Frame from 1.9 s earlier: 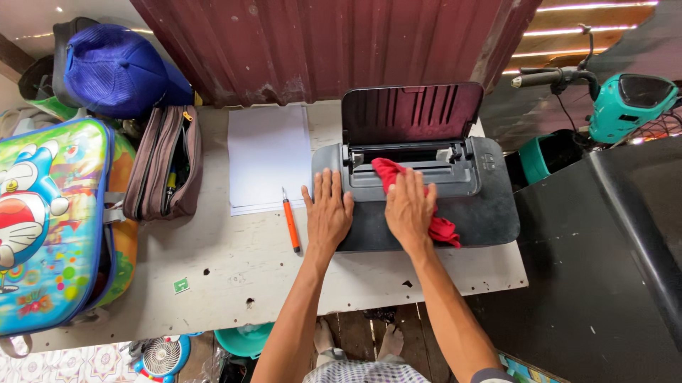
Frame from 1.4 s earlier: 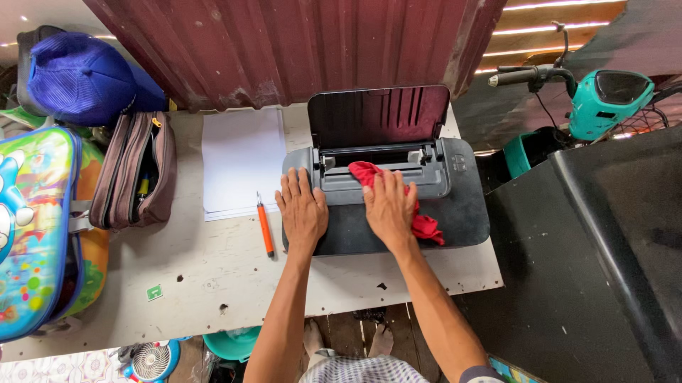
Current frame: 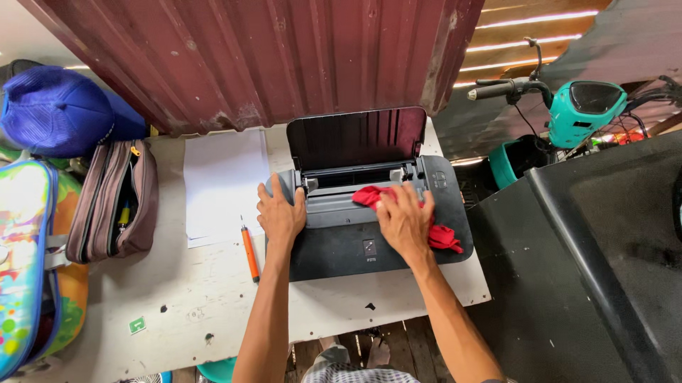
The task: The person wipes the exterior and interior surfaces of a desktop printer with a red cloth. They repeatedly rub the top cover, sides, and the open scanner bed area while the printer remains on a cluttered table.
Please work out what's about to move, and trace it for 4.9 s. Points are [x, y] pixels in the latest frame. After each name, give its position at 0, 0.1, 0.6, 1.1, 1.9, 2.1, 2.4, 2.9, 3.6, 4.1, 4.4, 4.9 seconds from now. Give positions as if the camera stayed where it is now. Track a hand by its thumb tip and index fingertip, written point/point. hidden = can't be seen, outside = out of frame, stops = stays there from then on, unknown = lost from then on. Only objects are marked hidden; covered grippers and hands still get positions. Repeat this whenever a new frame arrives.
red cloth: [409, 217] [421, 217] [418, 201] [407, 174] [360, 176] [347, 176] [370, 173] [393, 163] [389, 133] [349, 146] [381, 142] [400, 149]
black desktop printer: [369, 215] [369, 215] [362, 208] [352, 180] [344, 172] [344, 172] [344, 172] [350, 169] [346, 147] stops
left hand: [301, 192]/[274, 175] [300, 191]/[273, 175] [294, 184]/[273, 171] [288, 159]/[267, 147] [284, 153]/[269, 137] [284, 152]/[270, 135] [286, 154]/[272, 134] [287, 152]/[259, 135] [284, 127]/[258, 111] [299, 137]/[281, 119] [306, 136]/[287, 121] [301, 137]/[292, 122]
right hand: [380, 204]/[385, 196] [396, 195]/[401, 194] [394, 178]/[399, 180] [383, 152]/[387, 151] [330, 162]/[340, 154] [318, 166]/[327, 156] [345, 159]/[361, 146] [371, 144]/[378, 136] [367, 118]/[372, 112] [320, 141]/[327, 132] [354, 130]/[364, 123] [380, 139]/[388, 129]

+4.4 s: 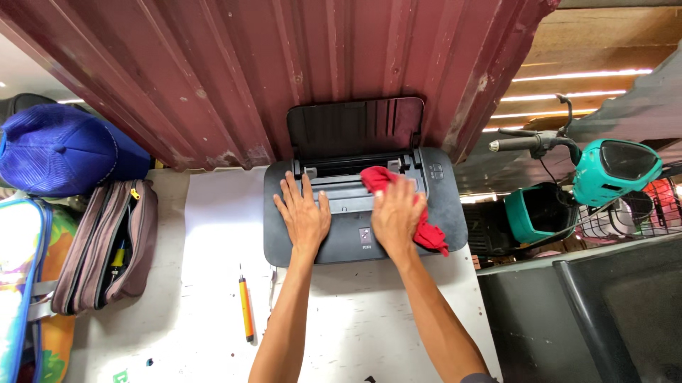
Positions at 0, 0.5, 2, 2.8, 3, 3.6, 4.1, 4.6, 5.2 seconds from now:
red cloth: [404, 209] [424, 216] [449, 193] [447, 180] [447, 190] [443, 163] [450, 195] [437, 205] [455, 201]
left hand: [322, 194]/[302, 175] [317, 193]/[308, 177] [367, 197]/[357, 175] stops
right hand: [375, 194]/[386, 185] [403, 204]/[411, 191] [429, 179]/[435, 162] [427, 173]/[434, 155] [430, 180]/[441, 163] [436, 165]/[445, 150] [433, 188]/[445, 169] [402, 194]/[411, 177] [425, 181]/[443, 166]

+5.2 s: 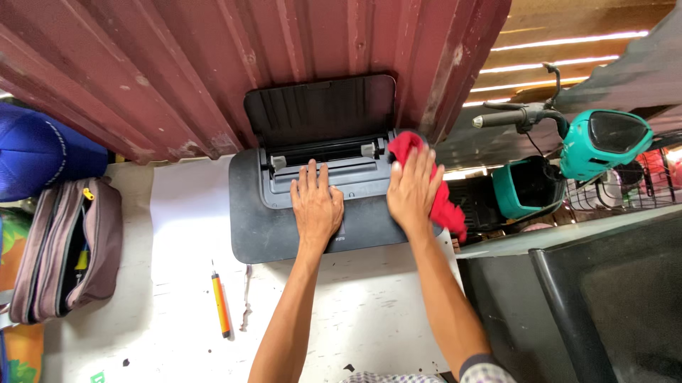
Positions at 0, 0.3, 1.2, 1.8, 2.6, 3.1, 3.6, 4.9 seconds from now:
red cloth: [427, 186] [424, 182] [422, 183] [383, 196] [384, 196] [364, 199] [346, 197] [332, 190]
left hand: [332, 189]/[322, 165] [331, 189]/[320, 166] [330, 189]/[319, 166] [328, 189]/[320, 167] [279, 195]/[255, 170] [274, 198]/[254, 171] [262, 192]/[250, 168] [263, 180]/[245, 157]
right hand: [395, 167]/[414, 149] [392, 171]/[408, 150] [387, 175]/[405, 152] [340, 196]/[346, 175] [338, 189]/[354, 169] [314, 186]/[335, 168] [297, 186]/[316, 169] [300, 189]/[304, 172]

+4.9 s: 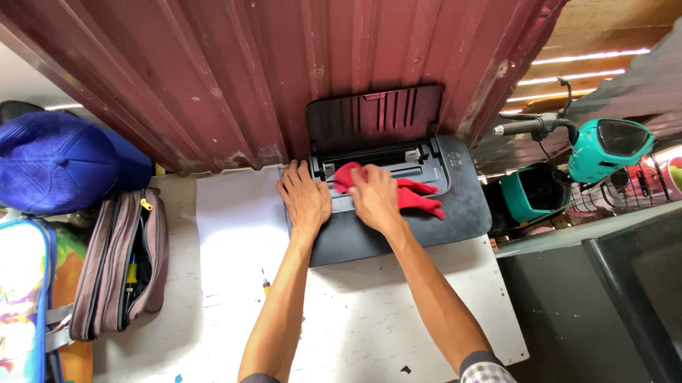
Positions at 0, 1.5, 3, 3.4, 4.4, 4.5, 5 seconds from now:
red cloth: [387, 189] [383, 174] [364, 185] [352, 186] [338, 179] stops
left hand: [320, 182]/[303, 161] [316, 180]/[299, 157] [307, 183]/[300, 160] [295, 180]/[285, 161] [276, 176]/[278, 161] [275, 175]/[278, 161] [275, 178]/[281, 167]
right hand: [356, 189]/[359, 173] [351, 169]/[349, 153] [326, 189]/[326, 165] [314, 195]/[311, 173] [294, 180]/[299, 160] [292, 180]/[296, 162] [291, 184]/[298, 165]

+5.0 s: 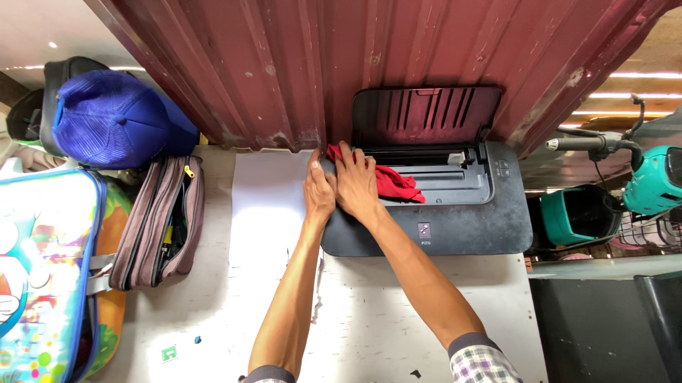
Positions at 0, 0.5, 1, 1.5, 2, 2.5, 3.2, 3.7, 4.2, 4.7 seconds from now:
red cloth: [376, 178] [376, 177] [375, 182] [375, 184] [378, 192] [381, 192] [387, 220] [399, 233] [425, 240] [440, 233]
left hand: [313, 167]/[320, 157] [313, 168]/[320, 159] [307, 168]/[317, 155] [307, 166]/[318, 154] [308, 166]/[318, 153] [304, 165]/[316, 153] [313, 164]/[328, 160] [329, 187]/[324, 171] [339, 192]/[326, 175] [348, 197]/[337, 177]
right hand: [329, 176]/[338, 158] [328, 177]/[336, 162] [328, 184]/[333, 166] [330, 194]/[329, 178] [331, 201]/[328, 183] [335, 210]/[332, 196] [335, 231]/[343, 212] [345, 236]/[357, 213] [366, 236]/[382, 215] [381, 224]/[399, 204]

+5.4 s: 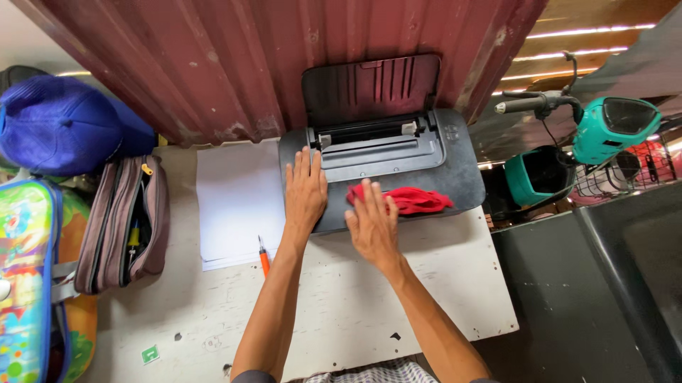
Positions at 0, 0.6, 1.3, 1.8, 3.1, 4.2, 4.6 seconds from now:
red cloth: [400, 199] [441, 197] [488, 190] [484, 175] [466, 130] [462, 126] [467, 146]
left hand: [322, 173]/[316, 152] [383, 168]/[371, 144] [390, 168]/[376, 144] [388, 167]/[380, 143] [403, 163]/[394, 136] stops
right hand: [350, 211]/[360, 191] [397, 202]/[403, 185] [439, 179]/[457, 162] [435, 168]/[451, 150] [432, 125]/[444, 109] [438, 123]/[445, 107] [448, 145]/[454, 128]

